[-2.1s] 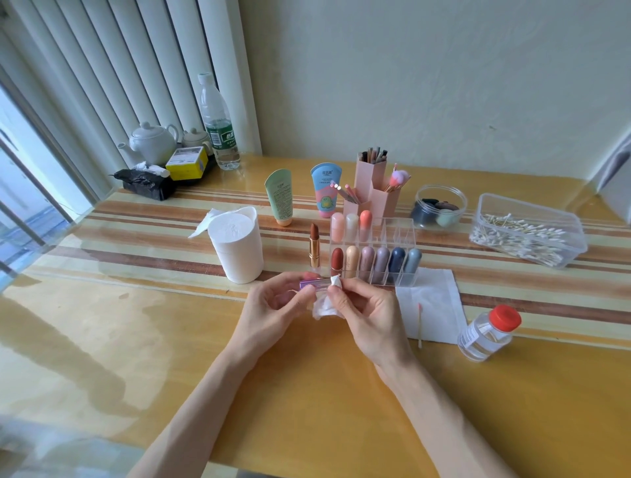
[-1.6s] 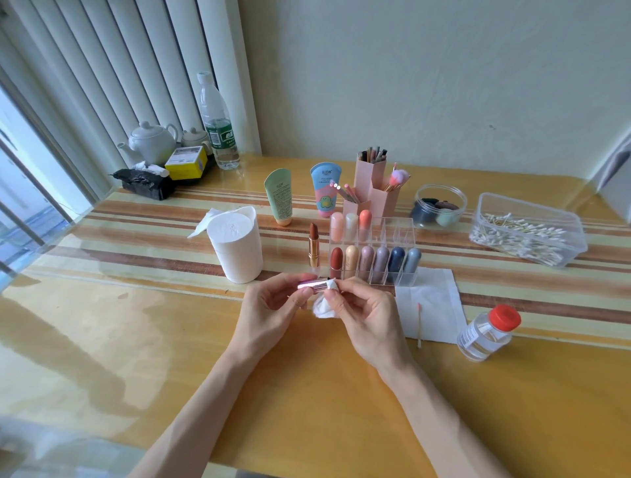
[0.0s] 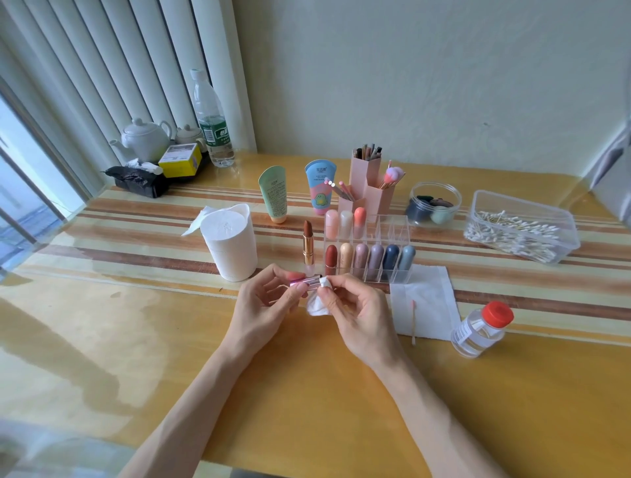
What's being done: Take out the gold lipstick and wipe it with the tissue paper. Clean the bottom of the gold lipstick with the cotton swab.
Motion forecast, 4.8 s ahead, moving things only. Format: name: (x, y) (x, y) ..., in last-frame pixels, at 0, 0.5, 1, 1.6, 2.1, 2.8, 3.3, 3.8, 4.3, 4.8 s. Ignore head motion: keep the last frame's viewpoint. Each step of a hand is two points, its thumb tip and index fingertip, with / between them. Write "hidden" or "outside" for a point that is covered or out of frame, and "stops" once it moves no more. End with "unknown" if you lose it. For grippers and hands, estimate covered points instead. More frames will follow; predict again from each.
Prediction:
purple metallic lipstick cap: (307, 283) (308, 282) (311, 283) (307, 282) (307, 283) (309, 283) (308, 287) (272, 278) (279, 276) hidden
crumpled white tissue: (317, 303) (318, 302) (322, 298) (319, 302) (320, 303) (322, 301) (321, 307) (317, 316) (329, 319) (329, 319)
left hand: (304, 281)/(297, 289) (295, 280)/(295, 285) (300, 279)/(309, 292) (306, 283)/(304, 287) (307, 289)/(297, 288) (313, 289)/(306, 283) (313, 297)/(304, 287) (280, 284)/(274, 281) (298, 281)/(284, 253) (314, 268)/(304, 268)
right hand: (321, 290)/(316, 283) (322, 288)/(319, 285) (327, 285)/(322, 283) (325, 289)/(320, 286) (325, 288)/(321, 285) (327, 288)/(320, 285) (327, 291)/(318, 294) (326, 301)/(329, 306) (388, 299)/(396, 301) (407, 318)/(416, 325)

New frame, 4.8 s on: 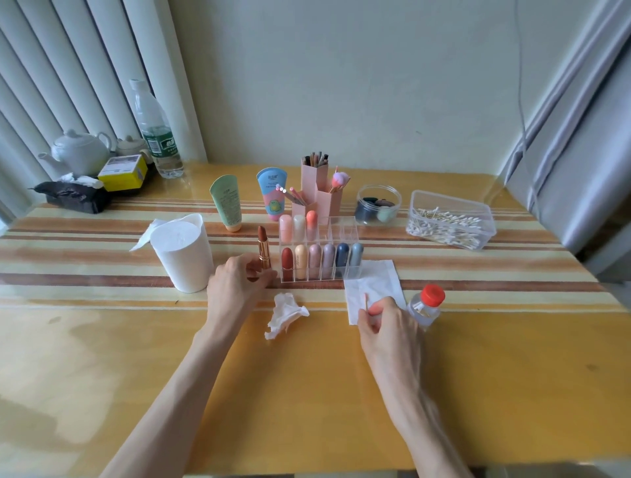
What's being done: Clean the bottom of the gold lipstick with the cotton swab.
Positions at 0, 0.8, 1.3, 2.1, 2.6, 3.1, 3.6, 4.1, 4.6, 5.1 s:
gold lipstick: (264, 251) (299, 249) (298, 256) (294, 265) (296, 268) (296, 269) (297, 269) (300, 269) (299, 270) (297, 274)
pink-stained cotton swab: (367, 306) (334, 268) (310, 262) (304, 272) (306, 277) stops
left hand: (273, 271)/(263, 272) (302, 273)/(302, 282) (299, 283)/(302, 272) (289, 281)/(304, 285) (292, 282)/(297, 291) (289, 282)/(294, 287) (292, 286)/(293, 282) (294, 287)/(301, 287) (293, 289)/(298, 282) (300, 293)/(297, 284)
right hand: (362, 309)/(370, 315) (346, 280)/(340, 274) (317, 269)/(317, 270) (310, 277)/(303, 271) (310, 283)/(304, 275) stops

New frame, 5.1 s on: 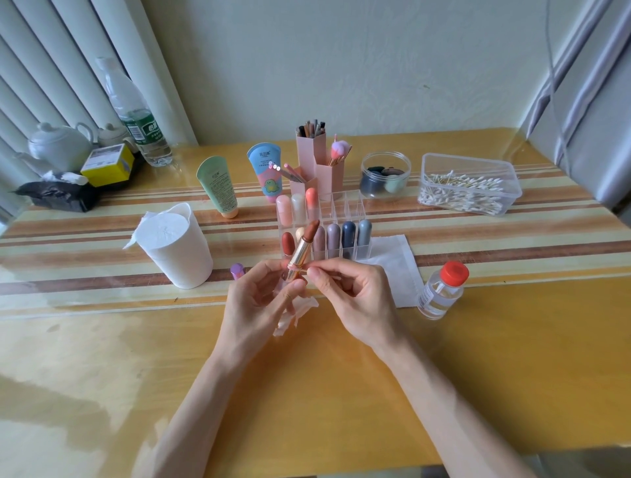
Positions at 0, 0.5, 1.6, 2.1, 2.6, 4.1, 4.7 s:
gold lipstick: (298, 261) (293, 253) (277, 248) (259, 230) (263, 235) stops
purple metallic lipstick cap: (238, 272) (238, 272) (238, 272) (238, 272) hidden (284, 267) (276, 266)
pink-stained cotton swab: (307, 271) (309, 265) (317, 263) (320, 259) (321, 259) (313, 267) (303, 277)
left hand: (302, 282)/(299, 272) (287, 272)/(299, 264) (283, 268)/(290, 262) (270, 243)/(261, 239) (277, 245)/(263, 241) (283, 265)/(293, 268) (274, 263)/(284, 271)
right hand: (314, 274)/(307, 265) (319, 270)/(311, 265) (326, 267)/(319, 264) (331, 260)/(324, 259) (331, 260)/(324, 260) (323, 269)/(319, 263) (312, 280)/(309, 276)

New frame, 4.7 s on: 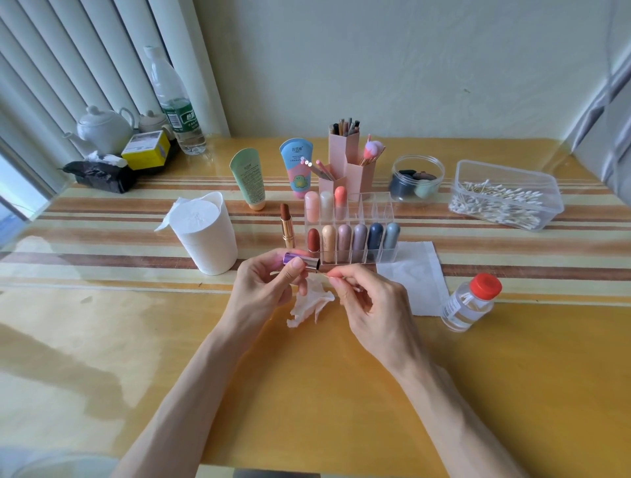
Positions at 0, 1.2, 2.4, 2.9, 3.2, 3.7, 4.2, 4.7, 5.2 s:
gold lipstick: (288, 232) (288, 232) (288, 232) (288, 232) (288, 232) (288, 232) (286, 229) (304, 234) (307, 245)
purple metallic lipstick cap: (302, 261) (302, 270) (308, 271) (290, 264) (258, 259) (261, 256) (255, 238) (267, 244) (271, 251)
pink-stained cotton swab: (326, 275) (330, 273) (343, 275) (398, 289) (399, 294) (401, 293) stops
left hand: (299, 258)/(308, 267) (304, 268)/(312, 269) (311, 278)/(305, 271) (303, 273)/(298, 267) (291, 257)/(272, 257) (298, 248)/(284, 228) (288, 225)/(282, 223) (304, 229)/(308, 243) (309, 240)/(306, 259)
right hand: (336, 279)/(332, 275) (343, 273)/(339, 273) (351, 283)/(354, 285) (397, 292)/(402, 298) (390, 286)/(404, 287) (360, 281)/(385, 277) (347, 285)/(373, 280) (322, 262)/(321, 242) (329, 262)/(327, 257)

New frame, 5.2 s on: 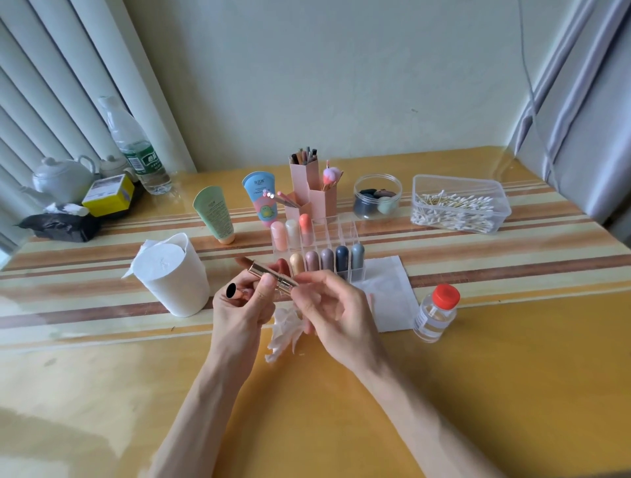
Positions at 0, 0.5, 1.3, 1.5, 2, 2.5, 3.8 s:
gold lipstick: (274, 278) (274, 283) (292, 282) (301, 284) (303, 291) (320, 266) (323, 223)
purple metallic lipstick cap: (235, 291) (233, 293) (253, 276) (261, 276) (276, 283) (301, 241) (317, 204)
left hand: (272, 275)/(275, 290) (273, 278)/(269, 295) (256, 273)/(260, 246) (270, 281)/(258, 254) (282, 293)/(268, 278) (313, 254)/(301, 225) (321, 215)/(319, 186)
right hand: (297, 292)/(295, 287) (300, 294)/(292, 298) (312, 295)/(314, 280) (313, 295)/(315, 279) (306, 301)/(309, 280) (314, 294)/(319, 273) (322, 298)/(319, 286)

